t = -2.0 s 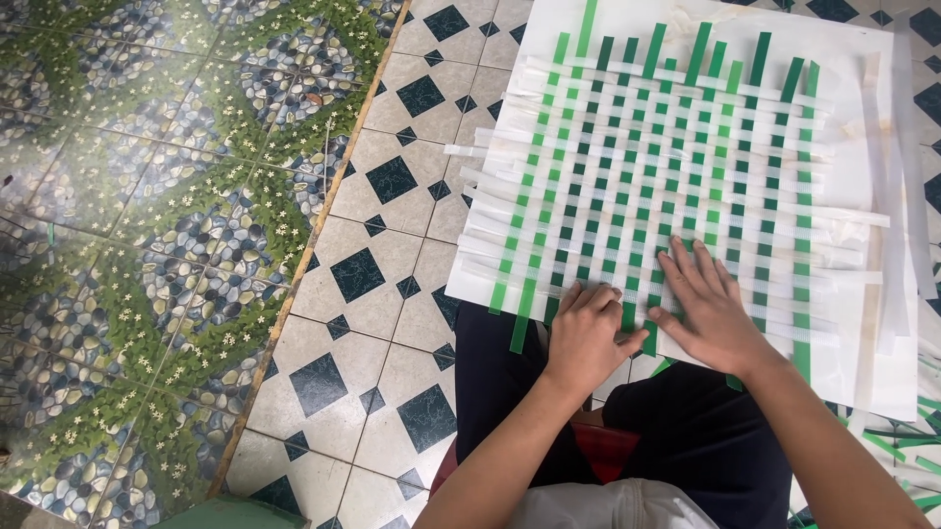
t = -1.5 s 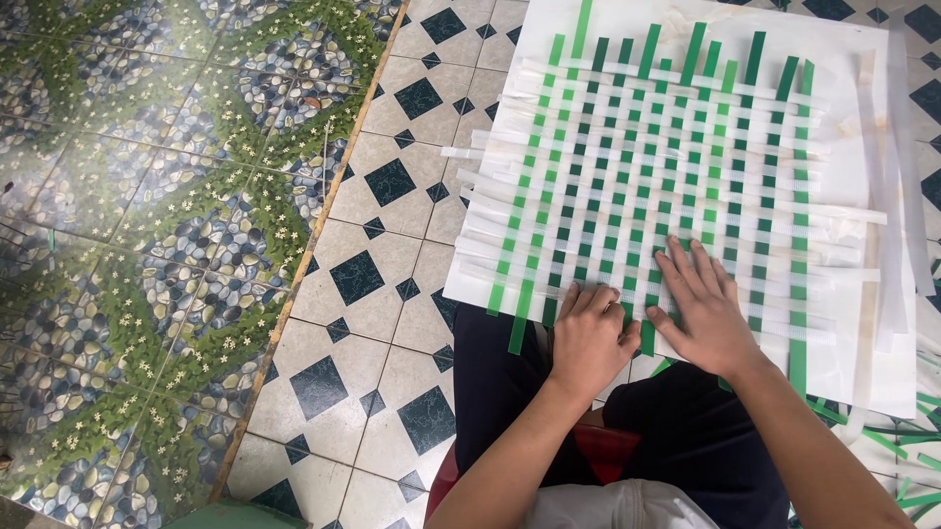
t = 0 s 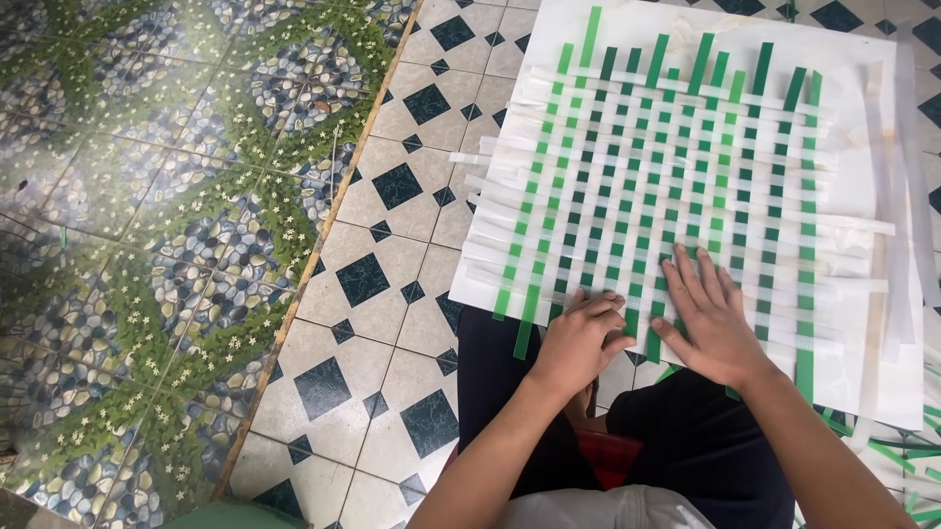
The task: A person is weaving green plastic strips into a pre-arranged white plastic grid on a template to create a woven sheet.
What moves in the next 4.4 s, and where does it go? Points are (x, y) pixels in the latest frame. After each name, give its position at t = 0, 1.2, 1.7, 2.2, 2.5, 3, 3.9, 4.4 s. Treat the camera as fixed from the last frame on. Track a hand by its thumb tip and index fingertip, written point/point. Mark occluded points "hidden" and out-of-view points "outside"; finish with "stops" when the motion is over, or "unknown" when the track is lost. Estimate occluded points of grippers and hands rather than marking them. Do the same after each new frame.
left hand: (632, 342)/(624, 329) (637, 338)/(617, 322) (636, 335)/(615, 321) (635, 334)/(616, 324) (639, 334)/(619, 320) (611, 317)/(623, 282) (656, 314)/(634, 259) (643, 318)/(636, 266)
right hand: (649, 321)/(662, 264) (647, 323)/(661, 263) (644, 324)/(661, 263) (643, 330)/(653, 259) (648, 327)/(655, 261) (641, 331)/(651, 263) (719, 337)/(716, 306) (696, 335)/(698, 304)

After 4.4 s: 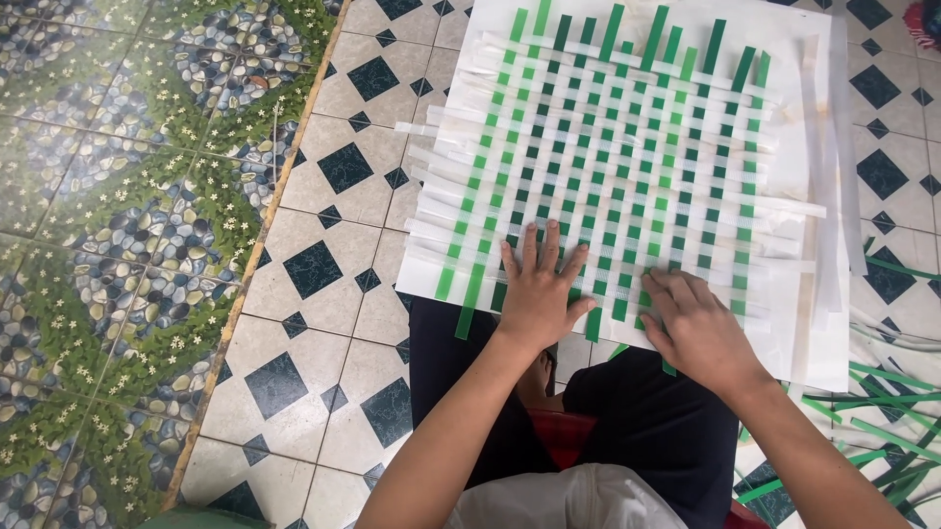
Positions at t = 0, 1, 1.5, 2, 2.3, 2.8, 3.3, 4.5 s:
right hand: (643, 316)/(644, 285) (617, 324)/(612, 309) (618, 322)/(621, 306) (616, 323)/(623, 316) (603, 341)/(616, 300) (604, 338)/(613, 306) (602, 337)/(611, 311) (630, 323)/(589, 355)

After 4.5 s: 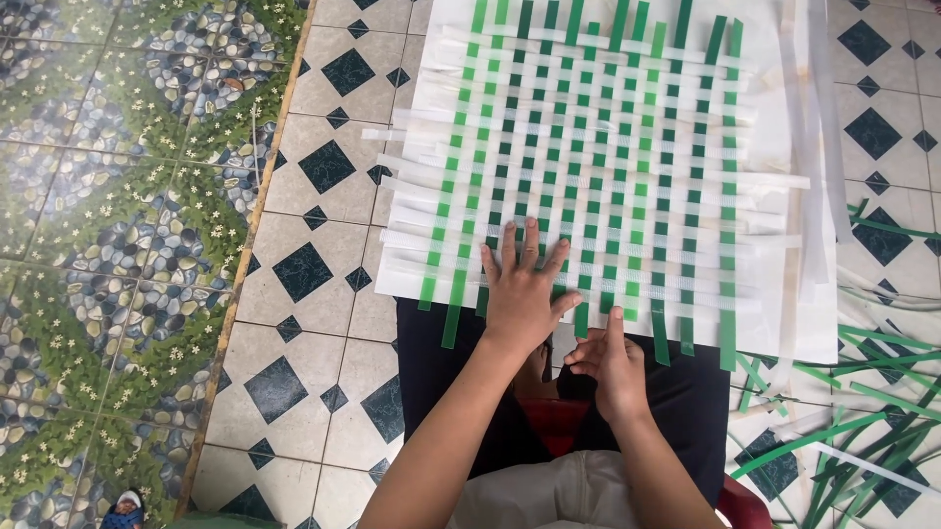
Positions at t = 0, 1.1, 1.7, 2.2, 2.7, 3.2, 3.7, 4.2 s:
right hand: (617, 308)/(579, 343) (608, 309)/(578, 339) (607, 316)/(574, 337) (605, 315)/(575, 332) (610, 321)/(582, 335) (606, 322)/(576, 332) (617, 331)/(582, 333) (615, 327)/(589, 337)

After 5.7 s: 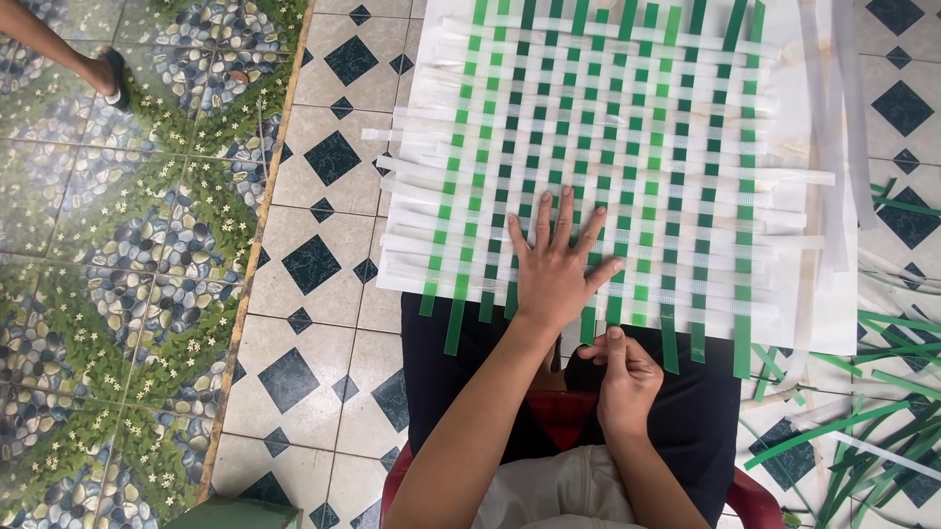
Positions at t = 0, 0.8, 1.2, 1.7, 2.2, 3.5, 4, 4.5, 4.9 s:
left hand: (623, 263)/(605, 206) (622, 263)/(606, 207) (620, 259)/(608, 212) (621, 258)/(607, 210) (622, 259)/(608, 212) (603, 234)/(610, 199) stops

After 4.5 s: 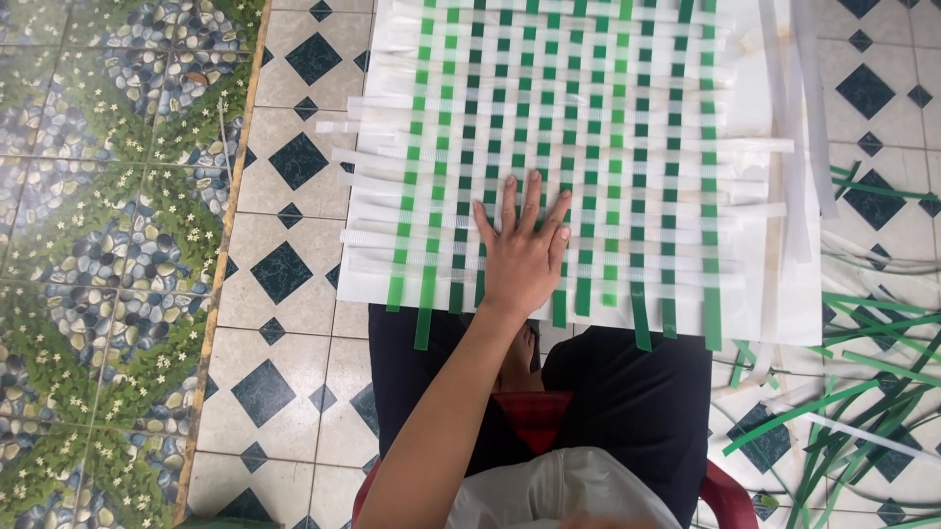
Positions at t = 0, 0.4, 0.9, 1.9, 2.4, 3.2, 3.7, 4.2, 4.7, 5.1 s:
left hand: (564, 230)/(570, 194) (563, 232)/(567, 194) (612, 345)/(609, 298) (594, 314)/(613, 297) (598, 309)/(613, 292) (601, 305)/(614, 295) (610, 317)/(613, 296) (621, 311)/(614, 288) (580, 246)/(586, 198) (571, 245)/(578, 202)
right hand: outside (681, 230)/(667, 210) (615, 228)/(616, 184) (589, 246)/(622, 174) (590, 242)/(621, 174) (589, 241)/(621, 173) outside outside (578, 338)/(564, 217) (580, 332)/(570, 216)

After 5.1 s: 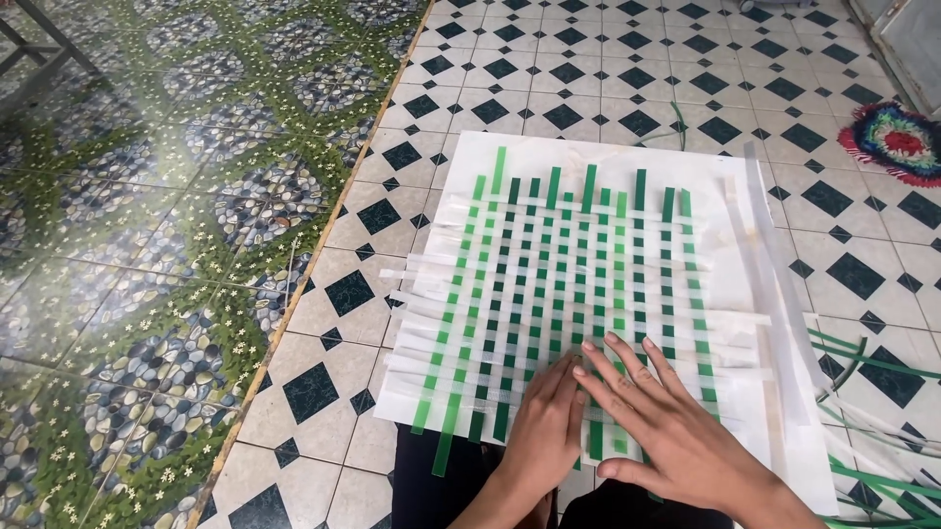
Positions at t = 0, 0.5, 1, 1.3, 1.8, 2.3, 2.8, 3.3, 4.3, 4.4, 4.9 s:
left hand: (580, 391)/(586, 355) (581, 413)/(552, 360) (578, 411)/(553, 362) (577, 411)/(553, 362) (578, 416)/(556, 364) (578, 415)/(554, 368) (602, 429)/(602, 389) (608, 412)/(602, 370) (601, 408)/(599, 371) (600, 410)/(597, 373) (612, 420)/(596, 378)
right hand: (589, 471)/(577, 367) (648, 382)/(670, 331) (646, 384)/(670, 340) (647, 385)/(670, 340) (648, 387)/(671, 342) (654, 381)/(670, 346) (637, 428)/(645, 398) (629, 474)/(600, 484) (620, 483)/(598, 493) (620, 483)/(606, 476) (624, 472)/(608, 473)

